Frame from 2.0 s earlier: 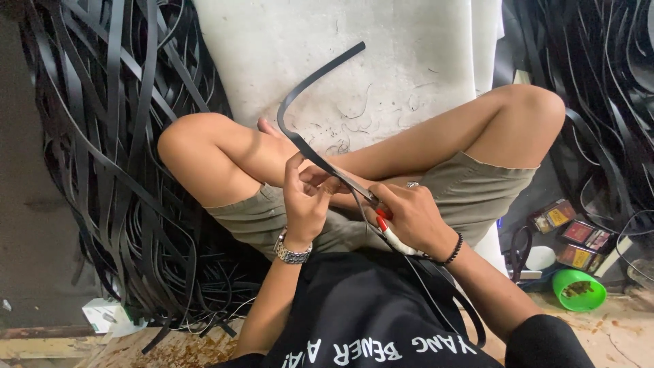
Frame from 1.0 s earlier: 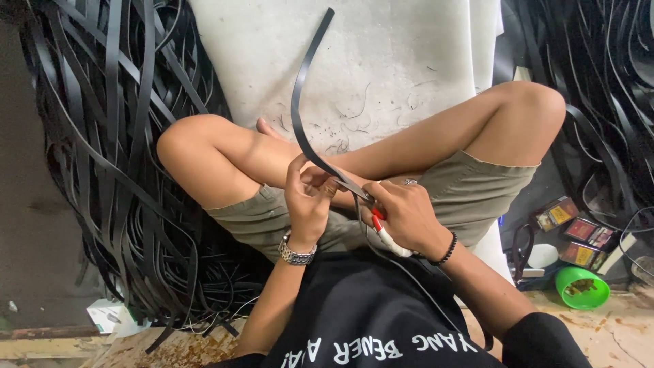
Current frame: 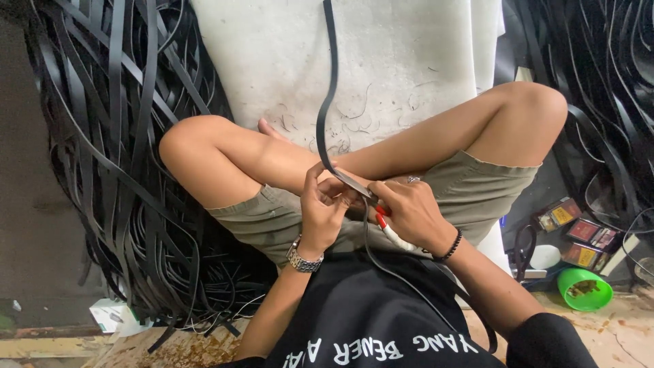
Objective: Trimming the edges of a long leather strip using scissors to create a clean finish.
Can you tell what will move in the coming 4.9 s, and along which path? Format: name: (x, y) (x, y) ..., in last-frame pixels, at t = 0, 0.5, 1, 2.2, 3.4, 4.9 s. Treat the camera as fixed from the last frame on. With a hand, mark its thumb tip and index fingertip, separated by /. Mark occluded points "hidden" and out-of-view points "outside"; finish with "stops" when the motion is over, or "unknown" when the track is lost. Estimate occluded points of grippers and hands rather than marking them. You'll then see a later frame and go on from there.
long black leather strip: (330, 169) (339, 172) (331, 176) (332, 176) (345, 187) (340, 178)
scissors with red and white handles: (378, 209) (391, 203) (405, 195) (377, 211) (394, 202) (369, 203)
left hand: (354, 191)/(334, 162) (356, 194)/(335, 164) (322, 169)/(301, 139) (339, 182)/(315, 157) (323, 164)/(313, 143) (343, 181)/(324, 155)
right hand: (369, 210)/(379, 201) (369, 202)/(378, 209) (387, 194)/(392, 214) (368, 209)/(374, 203) (372, 201)/(379, 217) (361, 207)/(375, 201)

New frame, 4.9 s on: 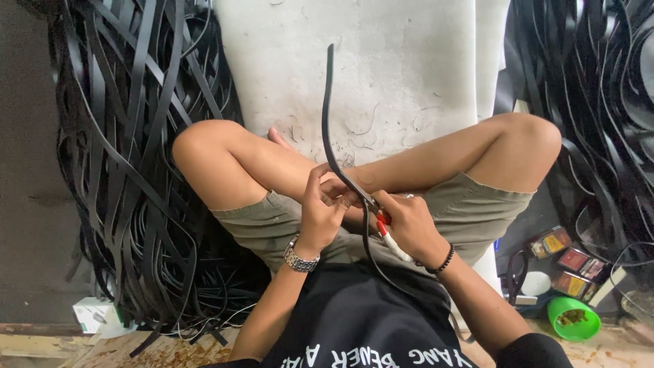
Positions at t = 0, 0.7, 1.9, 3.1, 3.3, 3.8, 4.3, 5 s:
long black leather strip: (353, 188) (364, 198) (361, 212) (365, 257) (364, 257) (359, 258) (359, 247) (371, 256)
scissors with red and white handles: (378, 216) (400, 212) (387, 234) (398, 267) (392, 278) (394, 270) (385, 261) (402, 266)
left hand: (356, 191)/(338, 165) (359, 194)/(344, 167) (350, 201)/(336, 179) (354, 248)/(340, 225) (356, 245)/(349, 223) (335, 229)/(318, 205) (350, 238)/(337, 213) (359, 240)/(345, 212)
right hand: (370, 219)/(384, 214) (383, 207)/(380, 211) (375, 236)/(381, 225) (378, 263)/(388, 273) (372, 275)/(383, 279) (381, 268)/(389, 259) (376, 262)/(391, 259) (378, 262)/(391, 274)

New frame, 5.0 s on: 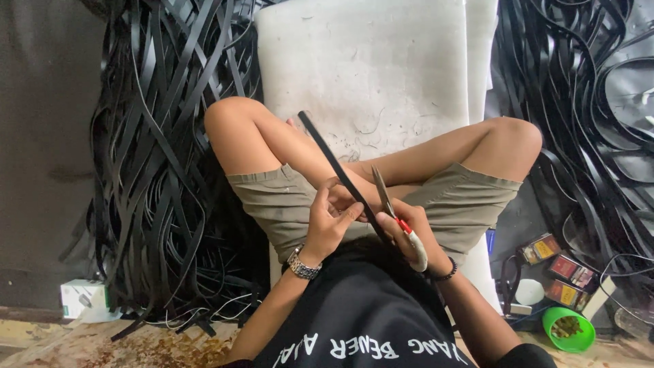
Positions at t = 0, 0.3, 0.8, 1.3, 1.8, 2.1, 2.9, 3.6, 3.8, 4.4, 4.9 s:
long black leather strip: (370, 217) (363, 218) (366, 216) (367, 217) (371, 220) (366, 215) (366, 221) (371, 222) (372, 223) (379, 233) (400, 237)
scissors with red and white handles: (400, 222) (394, 234) (382, 225) (379, 219) (386, 217) (387, 218) (375, 217) (377, 211) (379, 211) (389, 211) (431, 196)
left hand: (359, 205)/(347, 180) (338, 188)/(330, 167) (342, 190)/(329, 169) (356, 201)/(343, 175) (358, 205)/(347, 179) (350, 197)/(344, 175) (341, 184)/(330, 163) (359, 196)/(351, 172) (361, 196)/(353, 172) (357, 197)/(350, 176) (334, 185)/(333, 174)
right hand: (378, 217)/(389, 231) (374, 228)/(389, 237) (380, 227)/(393, 222) (380, 221)/(390, 218) (378, 217)/(392, 219) (368, 220)/(384, 228) (371, 219)/(380, 212) (376, 211)/(381, 207) (376, 214)/(386, 210) (380, 207)/(387, 202) (429, 203)/(439, 183)

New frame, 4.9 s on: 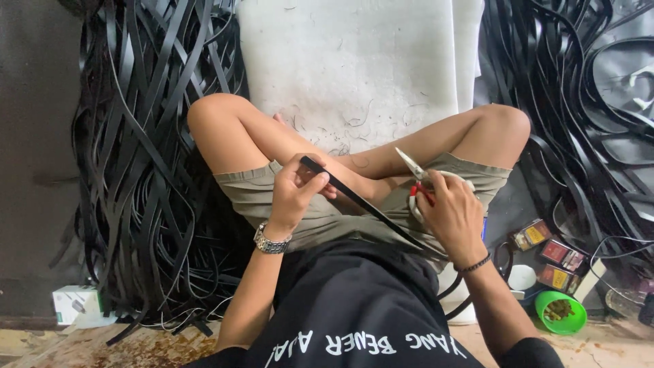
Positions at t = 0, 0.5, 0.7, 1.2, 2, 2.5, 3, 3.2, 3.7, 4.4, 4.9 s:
long black leather strip: (393, 227) (393, 187) (401, 191) (385, 212) (331, 281) (246, 179) (228, 103) (237, 109) (235, 104) (239, 107) (241, 103)
scissors with red and white handles: (424, 184) (424, 190) (424, 190) (424, 190) (424, 190) (424, 190) (424, 190) (424, 190) (423, 180) (411, 191) (389, 204)
left hand: (326, 176)/(325, 165) (284, 182)/(280, 178) (323, 229)/(335, 192) (341, 209)/(350, 191) (373, 216)/(371, 196) (306, 164)/(306, 156) (363, 195)/(370, 207) (351, 185)/(366, 202) (356, 186)/(356, 172) (349, 178)/(351, 187) (354, 191)/(351, 176)
right hand: (422, 191)/(432, 171) (417, 205)/(415, 187) (410, 182)/(401, 174) (346, 175)/(321, 176) (328, 165)/(327, 181) (386, 186)/(383, 181) (325, 117)/(318, 114) (359, 120)/(354, 108) (410, 186)/(422, 174) (396, 205)/(393, 175) (367, 214)/(377, 190)

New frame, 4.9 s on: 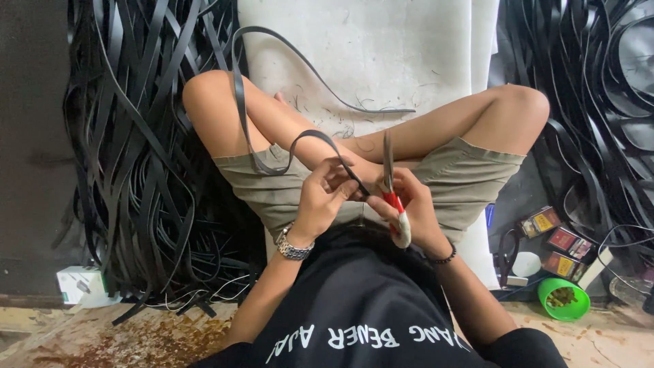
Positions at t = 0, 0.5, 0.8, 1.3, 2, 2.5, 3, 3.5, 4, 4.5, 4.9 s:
scissors with red and white handles: (393, 199) (382, 210) (382, 211) (386, 211) (394, 200) (393, 208) (397, 203) (394, 203) (384, 211) stops
left hand: (357, 180)/(354, 165) (347, 179)/(338, 158) (348, 180)/(337, 159) (349, 182)/(339, 162) (364, 196)/(354, 177) (308, 141)/(319, 151) (352, 167)/(358, 165) (342, 178)/(329, 146) (344, 181)/(327, 150) (350, 184)/(334, 155) (358, 190)/(345, 166)
right hand: (370, 203)/(381, 178) (363, 221)/(374, 199) (363, 222)/(373, 199) (372, 216)/(377, 201) (372, 202)/(376, 205) (375, 216)/(380, 227) (373, 212)/(384, 226) (383, 208)/(383, 194) (368, 222)/(380, 213) (372, 215)/(380, 208) (372, 214)/(384, 211)

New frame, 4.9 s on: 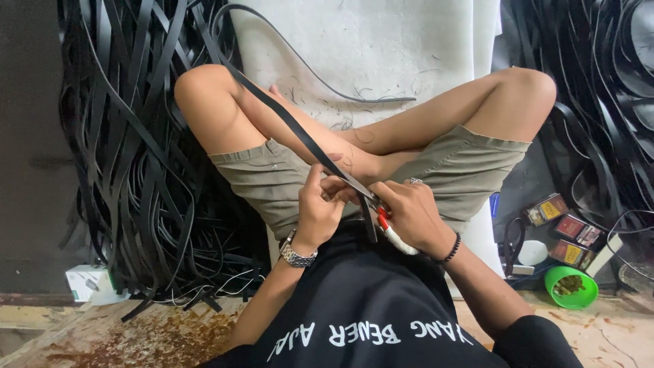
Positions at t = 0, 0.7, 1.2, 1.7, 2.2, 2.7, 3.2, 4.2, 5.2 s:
long black leather strip: (238, 76) (241, 79) (238, 77) (240, 79) (242, 78) (245, 82) (242, 83) (251, 89) (257, 93)
scissors with red and white handles: (380, 210) (392, 206) (394, 208) (377, 209) (373, 205) (388, 206) (389, 211) (380, 205) (378, 205)
left hand: (356, 186)/(342, 162) (360, 189)/(348, 158) (326, 168)/(303, 130) (338, 178)/(310, 139) (345, 182)/(319, 141) (347, 182)/(323, 139) (332, 174)/(305, 136) (348, 185)/(325, 148) (340, 171)/(319, 137)

